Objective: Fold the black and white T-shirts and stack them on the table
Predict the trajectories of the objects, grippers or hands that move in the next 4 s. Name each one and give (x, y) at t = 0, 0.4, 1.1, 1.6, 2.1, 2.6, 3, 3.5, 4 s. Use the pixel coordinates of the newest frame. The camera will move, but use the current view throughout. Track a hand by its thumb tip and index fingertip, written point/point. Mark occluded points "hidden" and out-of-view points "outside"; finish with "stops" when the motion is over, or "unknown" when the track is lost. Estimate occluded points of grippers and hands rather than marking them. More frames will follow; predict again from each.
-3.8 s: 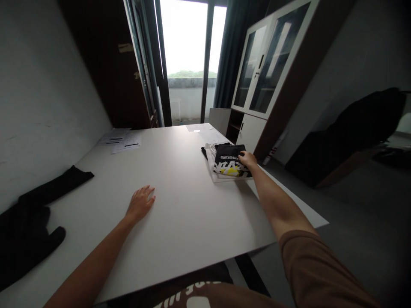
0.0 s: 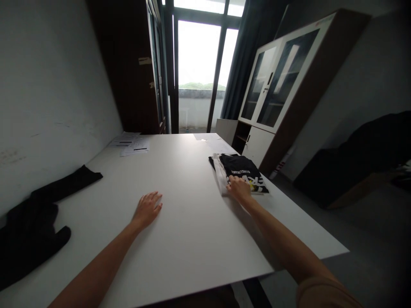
black Nike T-shirt: (35, 222) (35, 222) (35, 222) (35, 222) (35, 222) (67, 216) (87, 211) (140, 191) (157, 192)
left hand: (161, 203)/(162, 196) (160, 204)/(163, 196) (161, 204)/(163, 196) (161, 204)/(163, 196) (115, 191)/(117, 188) unknown
right hand: (231, 184)/(230, 181) (231, 185)/(232, 186) (231, 173)/(234, 167) (232, 172)/(237, 167) (234, 174)/(238, 169) (234, 173)/(237, 169) (206, 176)/(205, 172) (186, 180)/(186, 177) (182, 181)/(181, 175)

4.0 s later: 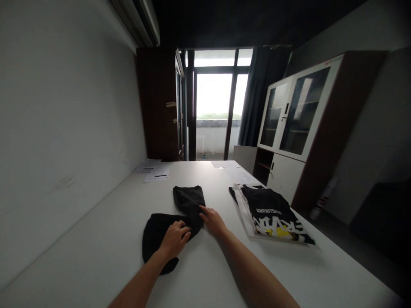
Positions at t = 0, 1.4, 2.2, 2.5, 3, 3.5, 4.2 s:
black Nike T-shirt: (176, 225) (196, 257) (195, 260) (195, 245) (196, 250) (195, 252) (193, 256)
left hand: (190, 232)/(194, 229) (183, 232)/(186, 225) (184, 231)/(189, 226) (185, 232)/(190, 226) (185, 232)/(189, 226) (185, 232)/(190, 226) (176, 219)/(181, 213)

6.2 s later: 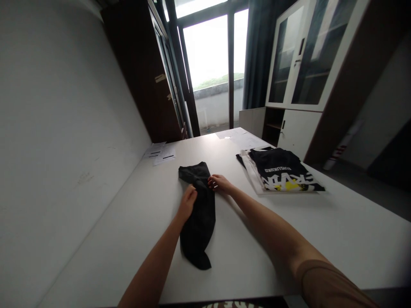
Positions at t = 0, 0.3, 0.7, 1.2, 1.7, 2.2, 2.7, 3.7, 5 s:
black Nike T-shirt: (199, 211) (205, 211) (201, 221) (223, 210) (210, 217) (209, 225) (207, 219) (205, 204) (214, 220)
right hand: (210, 178)/(210, 181) (213, 172)/(212, 174) (207, 184)/(206, 183) (226, 169)/(226, 170) (210, 179)/(211, 179) (206, 181)/(208, 183) (218, 174)/(219, 178) (227, 173)/(231, 170) (224, 180)/(227, 175)

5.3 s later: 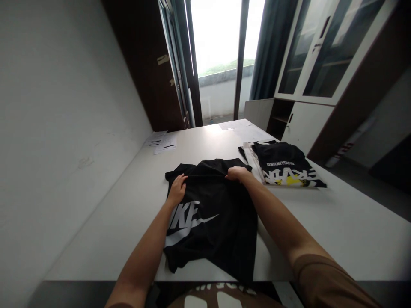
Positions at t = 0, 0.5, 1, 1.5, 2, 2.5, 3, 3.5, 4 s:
black Nike T-shirt: (211, 214) (202, 209) (200, 210) (196, 211) (194, 212) (196, 206) (197, 210) (196, 211) (190, 198)
left hand: (185, 184)/(188, 177) (172, 185)/(169, 180) (175, 173)/(177, 170) (168, 173)/(166, 171) (155, 178)/(151, 174) (225, 222)/(228, 216) (235, 259)/(243, 232) (178, 197)/(176, 187) (174, 187)/(172, 180)
right hand: (225, 177)/(229, 177) (224, 171)/(225, 165) stops

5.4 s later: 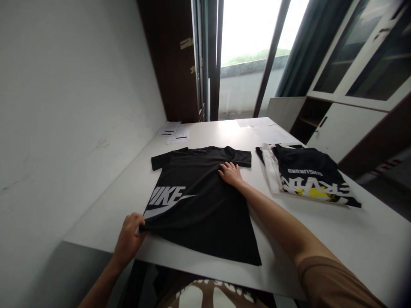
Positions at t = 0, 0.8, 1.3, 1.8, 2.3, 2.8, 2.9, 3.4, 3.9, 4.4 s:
left hand: (147, 227)/(145, 229) (128, 225)/(137, 214) (168, 204)/(173, 198) (183, 184)/(179, 177) (186, 178)/(184, 171) (175, 165)/(170, 161) (174, 165)/(169, 162) (167, 169)/(166, 163) (168, 169)/(165, 164) (165, 170)/(161, 164)
right hand: (218, 170)/(220, 165) (219, 171)/(218, 167) (220, 231)/(226, 234) (234, 239)/(243, 247) (237, 164)/(234, 164) (238, 163)/(243, 161) (238, 163)/(244, 163) (238, 163)/(243, 161) (232, 164)/(232, 160) (231, 165)/(231, 163)

